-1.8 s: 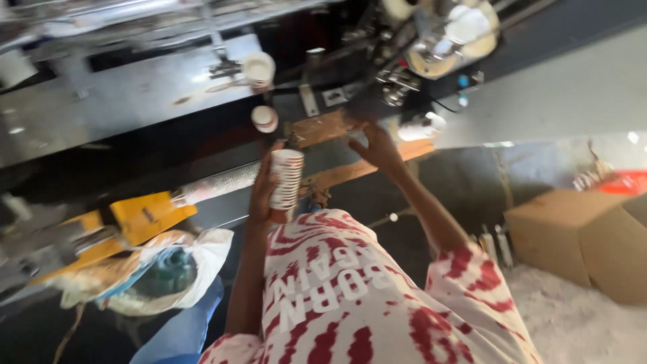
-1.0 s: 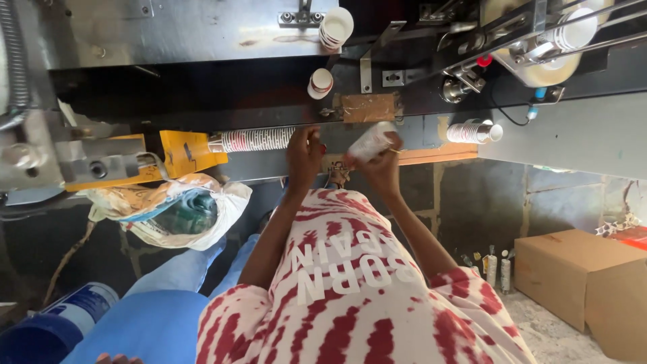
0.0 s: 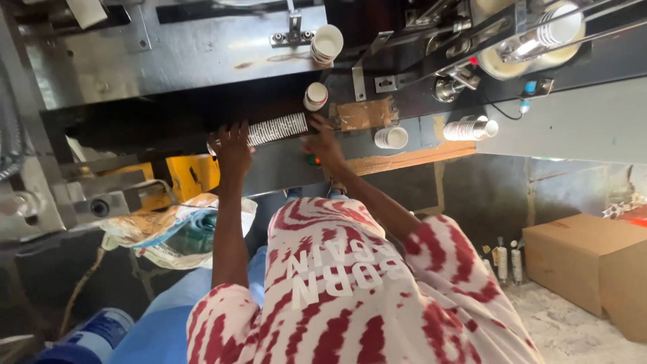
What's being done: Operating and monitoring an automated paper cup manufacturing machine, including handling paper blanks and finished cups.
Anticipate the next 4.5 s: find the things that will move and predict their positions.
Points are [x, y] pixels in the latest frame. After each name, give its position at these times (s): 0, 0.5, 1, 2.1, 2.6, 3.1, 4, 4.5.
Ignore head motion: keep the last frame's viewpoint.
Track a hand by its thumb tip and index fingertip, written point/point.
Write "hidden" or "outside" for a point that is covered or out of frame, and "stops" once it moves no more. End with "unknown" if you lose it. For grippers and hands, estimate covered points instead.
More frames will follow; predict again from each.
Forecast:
short stack of printed paper cups: [391, 138] [389, 129] [348, 141] hidden hidden hidden hidden hidden
long stack of printed paper cups: [259, 133] [258, 125] [244, 137] stops
stack of red and white paper cups: [326, 45] [326, 45] [326, 45] [321, 52] [312, 125] [312, 127] [299, 150] [260, 153]
left hand: [250, 151]/[243, 122] [321, 115]/[313, 94] [328, 135]/[330, 119] [331, 102]/[318, 70] [307, 142]/[297, 124] [299, 156]/[293, 133] [261, 177]/[255, 154] [223, 173]/[214, 157]
right hand: [304, 144]/[311, 124] [373, 134]/[400, 118] [354, 160]/[365, 129] [312, 108]/[320, 87] [328, 118]/[333, 99] [331, 118]/[334, 95] [342, 142]/[346, 128] [298, 166]/[299, 155]

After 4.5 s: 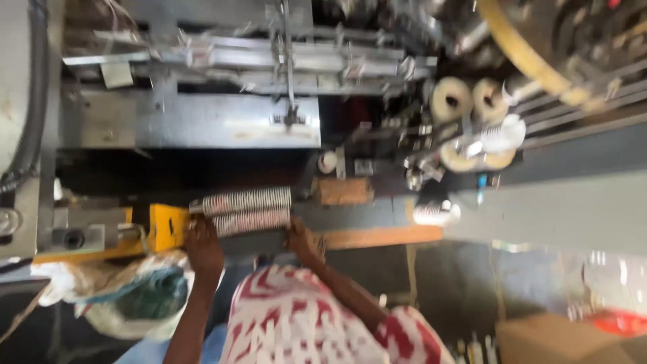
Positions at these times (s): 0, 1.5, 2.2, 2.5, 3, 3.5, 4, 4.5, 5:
small bunch of red-patterned paper cups: [328, 161] [309, 171] [273, 209] [280, 215] hidden hidden hidden hidden hidden
left hand: [210, 236]/[205, 219] [277, 246]/[280, 236] [284, 217]/[273, 190] [292, 237]/[261, 199] [209, 273]/[204, 274] [181, 278]/[172, 288] [186, 268]/[176, 266] [166, 276]/[160, 273] [169, 290]/[163, 283]
right hand: [285, 236]/[287, 225] [307, 178]/[317, 170] [292, 215]/[295, 190] [279, 239]/[275, 214] [325, 165]/[328, 157] [290, 230]/[292, 228] [267, 259]/[265, 257] [257, 261]/[256, 259] [177, 297]/[158, 275]

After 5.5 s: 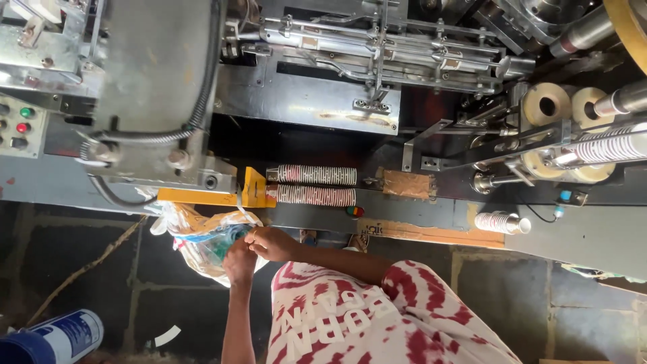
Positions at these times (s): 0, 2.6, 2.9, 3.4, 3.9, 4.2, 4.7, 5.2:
clear plastic sleeve with green print: [240, 236] [258, 264] [380, 241] [369, 244] [421, 264] [414, 273] hidden hidden
right hand: [252, 249]/[247, 242] [278, 285]/[257, 259] [431, 212]/[410, 210] [433, 231]/[455, 213] [425, 251]/[435, 260] [433, 291]/[433, 294] [456, 343]/[455, 331] [405, 287]/[408, 285]

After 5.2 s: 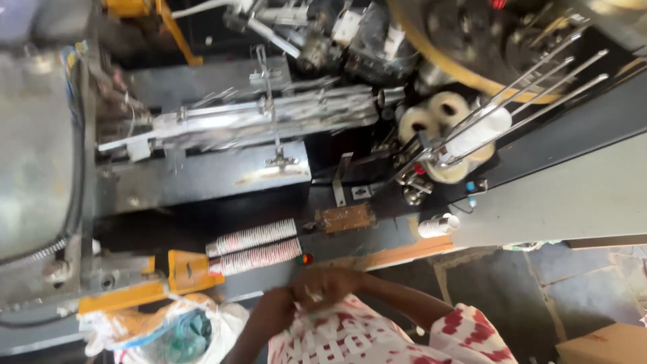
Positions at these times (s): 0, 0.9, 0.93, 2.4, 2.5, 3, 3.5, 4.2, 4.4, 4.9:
stack of red and white paper cups: [258, 258] [289, 293] [289, 293] [324, 315] [341, 271] [303, 273] [355, 285] hidden hidden hidden
clear plastic sleeve with green print: hidden [255, 280] [255, 281] [322, 311] [338, 264] [307, 271] [362, 285] [349, 276] [356, 275] [362, 275]
left hand: [288, 304]/[292, 300] [245, 278]/[245, 256] [248, 277]/[247, 255] [319, 300]/[320, 286] [334, 309]/[328, 285] [315, 268]/[313, 265] [357, 286]/[360, 273] [343, 260]/[348, 262] [353, 268]/[354, 271] [362, 276]/[366, 272]
right hand: [305, 304]/[311, 301] [263, 278]/[265, 262] [262, 274]/[263, 258] [322, 329]/[315, 316] [330, 310]/[332, 306] [339, 275]/[336, 279] [343, 249]/[341, 249] [353, 273]/[349, 274] [356, 271]/[353, 273] [366, 270]/[363, 262]

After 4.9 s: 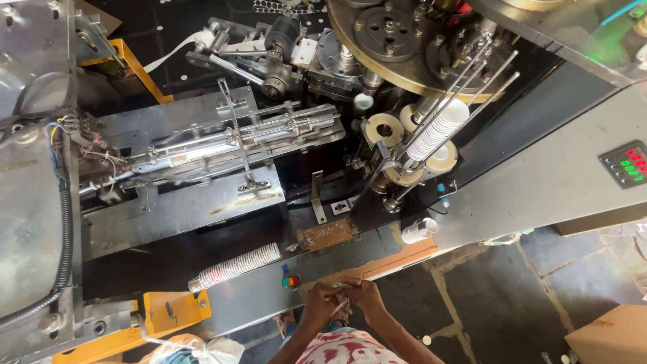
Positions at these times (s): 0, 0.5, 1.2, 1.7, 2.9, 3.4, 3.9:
left hand: [340, 298]/[344, 294] [336, 297]/[339, 291] [302, 350]/[296, 336] outside outside outside outside
right hand: [345, 291]/[342, 283] [346, 287]/[343, 282] [406, 327]/[403, 324] [369, 284]/[367, 282] outside outside outside

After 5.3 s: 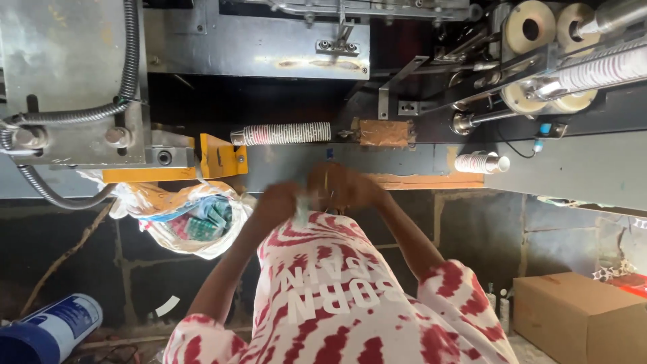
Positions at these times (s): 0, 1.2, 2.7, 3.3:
long stack of printed paper cups: [283, 133] [313, 190] hidden hidden
clear plastic sleeve with green print: [301, 210] [294, 157] [387, 214] [350, 234]
left hand: [289, 203]/[292, 190] [303, 194]/[313, 180] [352, 226]/[358, 224] [347, 236]/[347, 229]
right hand: [318, 196]/[319, 184] [317, 207]/[316, 187] [371, 240]/[366, 234] [352, 223]/[353, 223]

